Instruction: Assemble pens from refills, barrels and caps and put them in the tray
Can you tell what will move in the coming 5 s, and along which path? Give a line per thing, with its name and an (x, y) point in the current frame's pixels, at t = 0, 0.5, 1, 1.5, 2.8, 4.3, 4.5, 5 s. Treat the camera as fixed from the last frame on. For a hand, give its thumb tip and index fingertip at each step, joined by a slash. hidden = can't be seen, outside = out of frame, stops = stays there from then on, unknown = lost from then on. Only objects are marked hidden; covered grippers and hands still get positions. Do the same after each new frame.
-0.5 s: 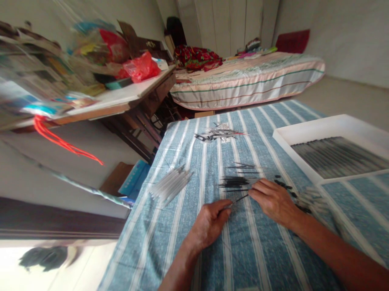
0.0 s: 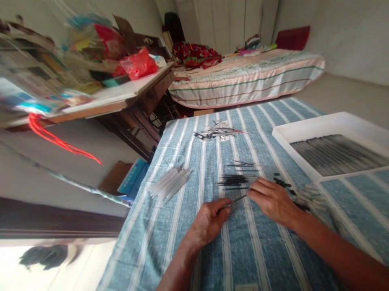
translucent pen barrel: (227, 205) (229, 207) (230, 209) (232, 206) (229, 204) (239, 219) stops
black ink refill: (239, 198) (239, 202) (239, 206) (240, 205) hidden hidden hidden hidden
small black end plug: hidden hidden hidden hidden (281, 179) (247, 218) stops
left hand: (230, 211)/(235, 210) (231, 213)/(237, 209) (231, 214)/(237, 217) (238, 209)/(240, 209) (231, 205)/(234, 202) (246, 225)/(251, 228) (246, 225)/(249, 232) (245, 223)/(246, 235)
right hand: (251, 194)/(251, 200) (249, 196)/(253, 204) (252, 205)/(257, 210) (241, 211)/(232, 197) (286, 181)/(285, 186) (250, 218)/(250, 222) (249, 220)/(249, 224) (249, 219)/(249, 225)

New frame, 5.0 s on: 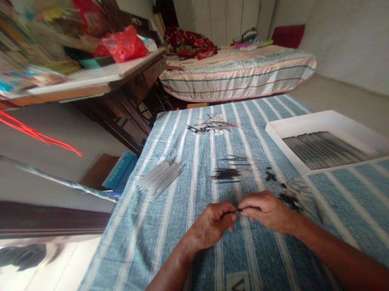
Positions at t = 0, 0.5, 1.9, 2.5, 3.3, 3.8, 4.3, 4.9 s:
translucent pen barrel: (232, 213) (232, 214) (234, 213) (233, 211) (231, 209) (217, 194) (212, 200) (209, 197)
small black end plug: (239, 211) (237, 212) hidden hidden hidden (216, 182) (199, 180) (192, 180)
left hand: (238, 216)/(238, 227) (237, 218)/(236, 227) (237, 218)/(235, 227) (238, 217)/(240, 218) (232, 214)/(229, 221) (224, 198)/(218, 204) (215, 191)/(214, 194) (209, 189)/(209, 194)
right hand: (241, 211)/(241, 218) (239, 210)/(248, 222) (236, 211)/(251, 221) (235, 203)/(246, 215) (239, 200)/(252, 211) unknown

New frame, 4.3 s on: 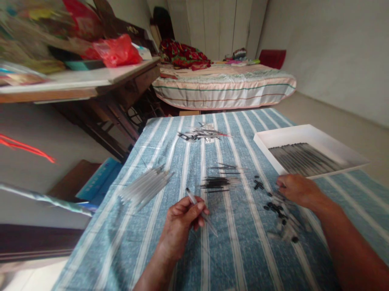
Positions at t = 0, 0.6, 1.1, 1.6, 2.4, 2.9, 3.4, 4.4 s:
small black end plug: (188, 191) (181, 191) (180, 192) (180, 191) (177, 193) (178, 194) (175, 198) (178, 198)
translucent pen cap: hidden hidden hidden (278, 188) (242, 208) (237, 211) (233, 214) (231, 218)
left hand: (205, 203)/(203, 205) (198, 200)/(198, 205) (198, 199)/(196, 205) (199, 199)/(197, 203) (197, 200)/(195, 205) (198, 201)/(197, 206) (199, 202)/(198, 206) (202, 203)/(200, 206)
right hand: (283, 188)/(282, 192) (262, 190)/(261, 191) (265, 191)/(266, 195) (283, 186)/(281, 189) (245, 214)/(244, 211) (238, 210)/(242, 209) (236, 211)/(238, 213) (229, 216)/(229, 220)

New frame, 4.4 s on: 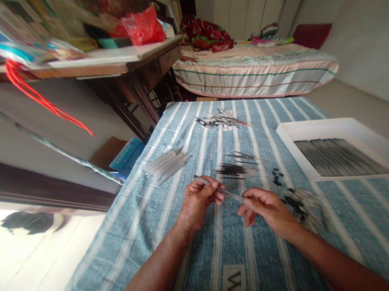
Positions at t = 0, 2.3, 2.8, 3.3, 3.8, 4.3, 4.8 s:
translucent pen barrel: (222, 191) (354, 152) (350, 152) hidden hidden hidden hidden
right hand: (244, 199)/(243, 203) (365, 150)/(360, 153) (360, 149)/(358, 155) unknown

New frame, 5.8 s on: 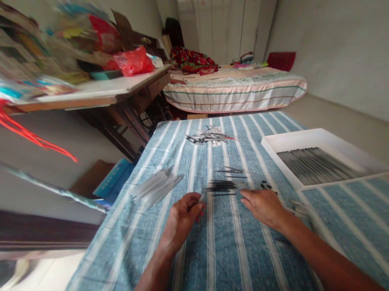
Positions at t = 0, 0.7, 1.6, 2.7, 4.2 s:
translucent pen barrel: (199, 200) (205, 206) (205, 209) (212, 207) (228, 222)
black ink refill: (224, 195) (229, 200) (227, 208) hidden hidden
left hand: (204, 204)/(202, 200) (208, 213)/(211, 206) (207, 215)/(213, 210) (213, 213)/(216, 202) (231, 231)/(234, 223)
right hand: (245, 199)/(245, 200) (249, 203)/(247, 206) (248, 209)/(248, 213) (283, 196)/(283, 199) (238, 222)/(239, 223)

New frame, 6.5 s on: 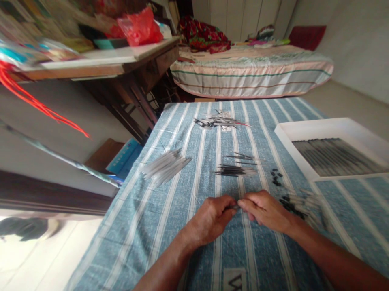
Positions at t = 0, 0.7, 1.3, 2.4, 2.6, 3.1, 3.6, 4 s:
translucent pen barrel: (233, 207) (233, 207) (232, 208) (224, 200) (222, 189) (207, 184) (212, 188) (211, 188)
small black end plug: hidden hidden hidden (237, 192) (228, 181) (196, 167) (193, 172) (191, 176)
translucent pen cap: hidden hidden hidden hidden hidden (284, 178) (274, 182) (263, 193)
left hand: (234, 211)/(237, 216) (236, 211)/(237, 217) (235, 212)/(235, 219) (224, 204)/(222, 208) (223, 198)/(220, 201) (216, 186)/(211, 186) (218, 186)/(213, 185) (218, 188)/(214, 185)
right hand: (238, 204)/(249, 216) (239, 206)/(248, 216) (237, 204)/(247, 218) (255, 192)/(263, 200) (297, 181)/(297, 185) (285, 181)/(283, 185) (274, 185)/(274, 190) (264, 194)/(261, 197)

